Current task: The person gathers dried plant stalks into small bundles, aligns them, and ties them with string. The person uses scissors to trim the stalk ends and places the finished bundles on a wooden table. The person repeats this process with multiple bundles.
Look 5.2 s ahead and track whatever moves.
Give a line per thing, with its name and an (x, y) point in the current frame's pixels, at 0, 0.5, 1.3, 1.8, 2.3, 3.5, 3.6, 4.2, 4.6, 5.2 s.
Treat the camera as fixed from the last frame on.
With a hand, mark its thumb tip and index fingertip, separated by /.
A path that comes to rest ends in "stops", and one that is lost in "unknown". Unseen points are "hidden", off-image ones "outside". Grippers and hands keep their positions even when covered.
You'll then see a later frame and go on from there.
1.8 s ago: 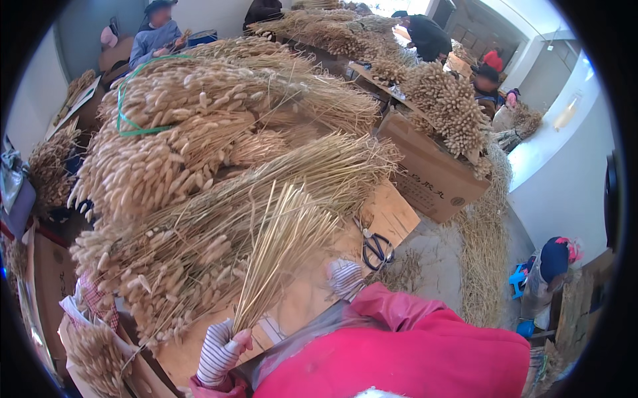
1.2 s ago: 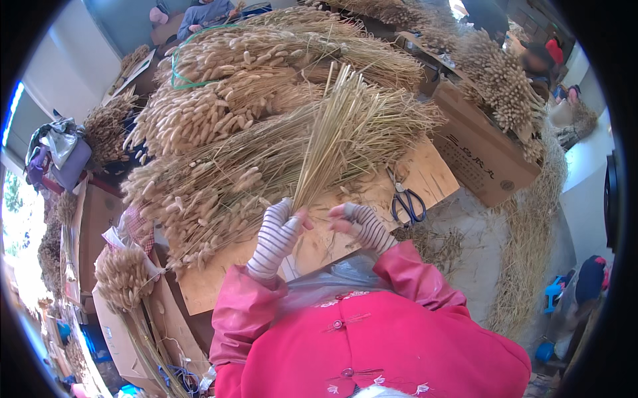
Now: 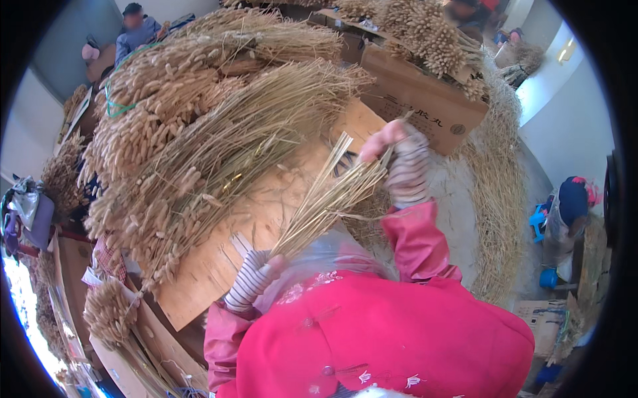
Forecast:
small bundle of dried bunny-tail grass stalks: (314, 214) (283, 186) (270, 177) (296, 173) (289, 173) (304, 170) (298, 170) (297, 181) (296, 187) (294, 191)
left hand: (280, 257)/(285, 267) (266, 231)/(266, 243) (256, 234)/(257, 244) (282, 230)/(265, 197) (284, 218)/(286, 229) (290, 222)/(291, 223) (290, 222)/(291, 220) (282, 222)/(282, 242) (280, 224)/(280, 243) (278, 232)/(274, 248)
right hand: (402, 128)/(392, 143) (360, 168)/(363, 157) (390, 178)/(400, 181) (302, 183)/(297, 182) (297, 197)/(306, 212) (298, 201)/(310, 215) (287, 201)/(299, 215) (350, 169)/(353, 181) (333, 166)/(330, 178) (329, 174)/(341, 188)

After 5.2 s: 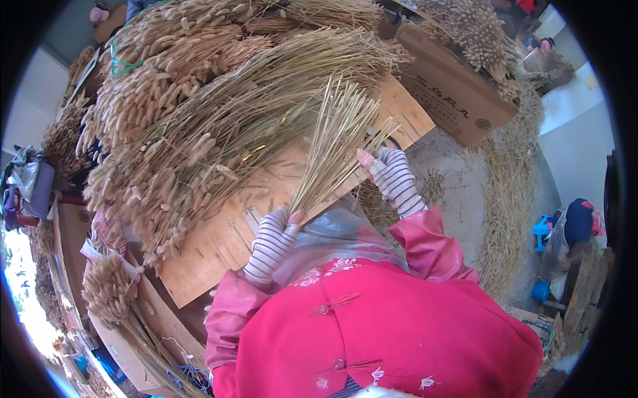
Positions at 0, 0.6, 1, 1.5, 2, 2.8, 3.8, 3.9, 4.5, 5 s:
small bundle of dried bunny-tail grass stalks: (322, 169) (321, 172) (328, 173) (335, 173) (332, 166) (338, 172) (339, 169) (336, 166) (334, 161) (336, 175)
left hand: (299, 213)/(293, 229) (301, 218)/(294, 232) (306, 218)/(301, 224) (309, 215)/(308, 230) (305, 210)/(306, 221) (310, 217)/(310, 221) (315, 211)/(307, 207) (315, 212)/(308, 206) (306, 206)/(308, 217) (306, 209)/(304, 236)
right hand: (362, 155)/(372, 172) (377, 155)/(376, 165) (384, 151)/(383, 162) (349, 159)/(358, 173) (426, 132)/(421, 144) (361, 159)/(360, 166) (346, 165)/(353, 176) (341, 164)/(348, 176) (347, 173)/(343, 171) (347, 177)/(351, 187)

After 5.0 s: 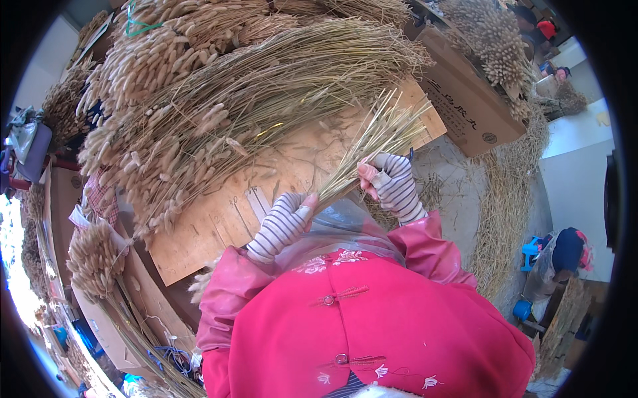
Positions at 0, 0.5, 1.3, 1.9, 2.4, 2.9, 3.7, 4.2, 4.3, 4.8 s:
small bundle of dried bunny-tail grass stalks: (351, 164) (341, 161) (331, 178) (337, 183) (336, 177) (328, 178) (338, 179) (338, 177) (336, 176) (341, 156)
left hand: (316, 195)/(309, 223) (310, 197)/(302, 190) (313, 199)/(299, 178) (317, 205)/(304, 179) (306, 204)/(294, 181) (303, 205)/(291, 182) (315, 203)/(303, 180) (311, 205)/(301, 182) (307, 205)/(297, 182) (323, 211)/(303, 165)
right hand: (362, 167)/(364, 178) (389, 161)/(395, 174) (374, 152)/(379, 149) (401, 148)/(408, 150) (415, 140)/(423, 146) (450, 131)/(448, 143) (371, 149)/(371, 162) (394, 146)/(393, 159) (433, 138)/(430, 149) (339, 167)/(340, 169)

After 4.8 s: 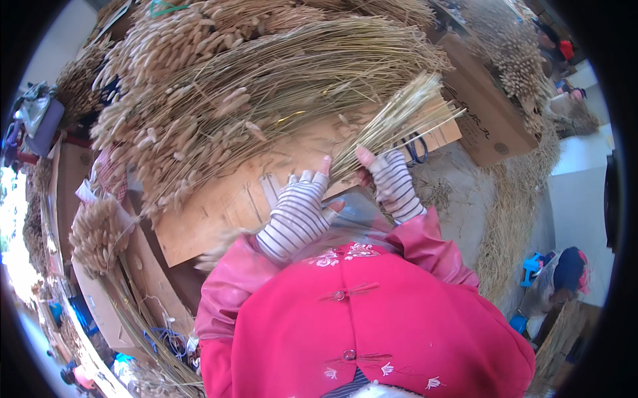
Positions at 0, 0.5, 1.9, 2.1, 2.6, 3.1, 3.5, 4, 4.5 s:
small bundle of dried bunny-tail grass stalks: (359, 149) (330, 142) (321, 133) (326, 130) (327, 128) (335, 126) (330, 126) (340, 123) (340, 132)
left hand: (337, 202)/(321, 155) (303, 192)/(310, 172) (299, 172)/(315, 177) (304, 168)/(318, 178) (305, 169)/(320, 176) (309, 168)/(314, 155) (312, 164)/(317, 155) (313, 176)/(309, 151) (312, 174)/(309, 151)
right hand: (356, 159)/(356, 162) (340, 132)/(343, 153) (361, 132)/(354, 149) (328, 157)/(332, 172) (379, 123)/(376, 140) (329, 144)/(324, 164) (328, 156)/(333, 173) (322, 151)/(327, 163) (382, 126)/(375, 129)

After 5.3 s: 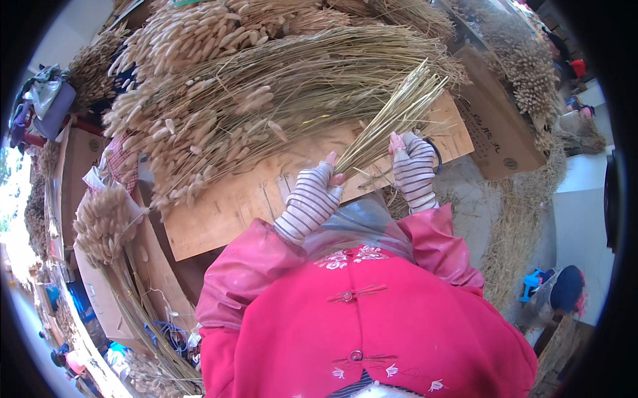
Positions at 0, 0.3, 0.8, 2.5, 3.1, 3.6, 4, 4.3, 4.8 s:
small bundle of dried bunny-tail grass stalks: (367, 141) (365, 132) (368, 137) (361, 140) (382, 158) (357, 163) (351, 170) (361, 171) (362, 173)
left hand: (337, 180)/(336, 154) (333, 174)/(330, 147) (339, 185)/(334, 155) (342, 163)/(340, 176) (350, 193)/(346, 210) (321, 196)/(316, 211) (320, 200)/(311, 201) (326, 198)/(317, 200) (328, 203)/(321, 203)
right hand: (390, 137)/(391, 155) (360, 160)/(368, 167) (404, 146)/(411, 145) (362, 164)/(368, 159) (402, 143)/(394, 127) (467, 137)/(457, 140) (458, 134)/(449, 139) (417, 150)/(415, 157) (398, 143)/(397, 153)

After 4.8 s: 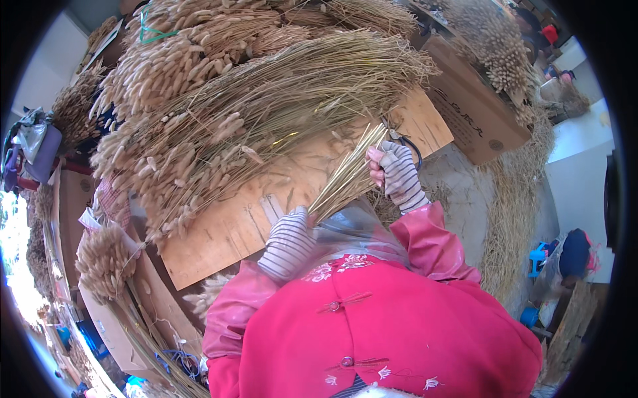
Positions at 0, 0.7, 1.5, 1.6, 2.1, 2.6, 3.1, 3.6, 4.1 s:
small bundle of dried bunny-tail grass stalks: (340, 183) (339, 187) (319, 170) (312, 181) (310, 179) (311, 163) (320, 162) (313, 159) (313, 159)
left hand: (313, 217)/(306, 218) (314, 219)/(307, 223) (301, 207)/(294, 170) (274, 210)/(274, 173) (297, 210)/(309, 209) (304, 200)/(310, 219) (316, 203)/(316, 212) (313, 199)/(312, 216) (310, 197)/(308, 217)
right hand: (371, 148)/(372, 158) (383, 144)/(381, 159) (334, 154)/(337, 161) (333, 154)/(335, 160) (325, 168)/(320, 163) (327, 166)/(327, 163) (315, 191)/(328, 201) (385, 124)/(377, 141) (338, 157)/(340, 170)

